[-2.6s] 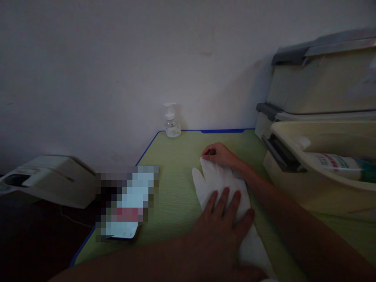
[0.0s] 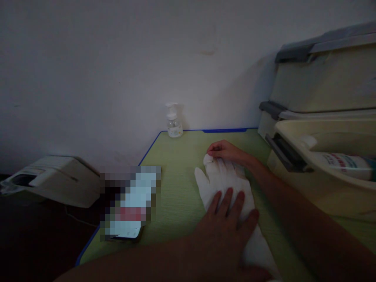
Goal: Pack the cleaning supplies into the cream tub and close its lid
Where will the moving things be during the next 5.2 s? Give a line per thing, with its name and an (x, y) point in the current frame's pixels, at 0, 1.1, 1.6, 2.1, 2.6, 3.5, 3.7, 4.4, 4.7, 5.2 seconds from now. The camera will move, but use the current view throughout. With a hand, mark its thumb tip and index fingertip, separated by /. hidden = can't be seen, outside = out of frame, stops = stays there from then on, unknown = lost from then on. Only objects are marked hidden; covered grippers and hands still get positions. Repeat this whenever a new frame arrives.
right hand: (207, 154)/(209, 156) (209, 158)/(208, 157) (203, 156)/(205, 157) (207, 153)/(202, 153) (210, 150)/(203, 148) (213, 160)/(210, 153) (217, 151)/(218, 153) (220, 151)/(220, 154) (220, 152)/(218, 155) (219, 153)/(214, 157)

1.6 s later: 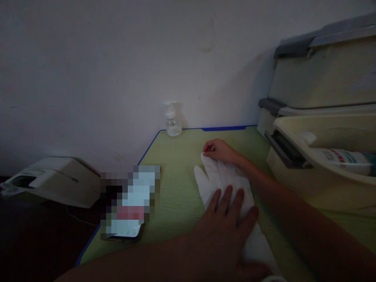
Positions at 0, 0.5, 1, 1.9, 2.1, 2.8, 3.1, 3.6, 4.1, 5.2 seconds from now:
right hand: (203, 154)/(204, 155) (206, 152)/(202, 151) (209, 148)/(202, 146) (212, 158)/(209, 151) (216, 149)/(217, 151) (219, 149)/(219, 152) (220, 150)/(217, 153) (218, 151)/(213, 155) (215, 154)/(211, 154) (199, 170)/(196, 172)

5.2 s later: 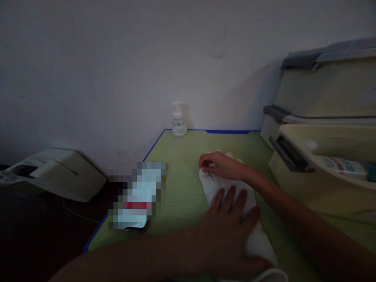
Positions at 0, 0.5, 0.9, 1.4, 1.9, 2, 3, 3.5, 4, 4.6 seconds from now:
white rubber gloves: (234, 205) (235, 205) (234, 206) (234, 205) (235, 206) (234, 205) (239, 213) (239, 215) (247, 222) (252, 227)
right hand: (204, 169)/(201, 171) (203, 167)/(200, 168) (202, 164)/(201, 169) (202, 165)/(200, 167) (200, 168)/(193, 160) (199, 173)/(194, 161) (218, 199)/(206, 181) outside outside outside

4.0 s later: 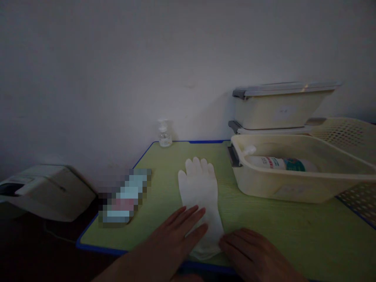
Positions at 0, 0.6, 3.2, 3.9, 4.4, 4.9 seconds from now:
left hand: (200, 280)/(208, 227) (197, 260)/(199, 245) (186, 185)/(193, 163) (185, 186)/(189, 161) (187, 185)/(187, 161) (186, 187)/(189, 163)
right hand: (235, 249)/(221, 249) (244, 256)/(221, 251) unknown

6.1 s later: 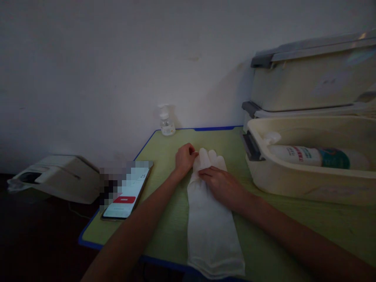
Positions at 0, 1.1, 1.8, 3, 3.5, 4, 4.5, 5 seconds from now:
white rubber gloves: (211, 205) (212, 206) (212, 205) (212, 206) (212, 205) (211, 206) (208, 194) (207, 172)
left hand: (197, 150)/(194, 150) (182, 195)/(198, 185) (183, 194)/(195, 188) (183, 193)/(194, 184) (184, 195)/(197, 182) (184, 195)/(197, 184) (184, 194)/(197, 183) (186, 196)/(190, 169)
right hand: (206, 180)/(199, 178) (207, 181)/(199, 178) (204, 177)/(199, 173) (203, 182)/(198, 181) (209, 188)/(200, 186) (220, 267)/(214, 268) (224, 228)/(210, 236) (205, 150)/(202, 153)

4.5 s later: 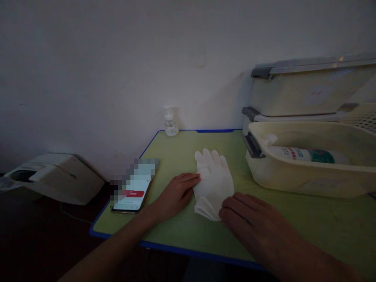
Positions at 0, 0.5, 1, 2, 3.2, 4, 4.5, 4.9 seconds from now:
white rubber gloves: (214, 187) (212, 168) (212, 162) (214, 164) stops
left hand: (191, 189)/(203, 179) (192, 191)/(196, 166) (195, 180)/(194, 163) (195, 186)/(203, 175) (195, 174)/(205, 169) (215, 161)/(215, 152) (217, 167)/(215, 153) (217, 166)/(214, 152)
right hand: (232, 213)/(220, 221) (212, 148)/(209, 151) (210, 141)/(209, 143) (211, 149)/(209, 149) (212, 148)/(210, 148) (215, 147)/(212, 150) (215, 149)/(205, 143) (211, 170)/(211, 157)

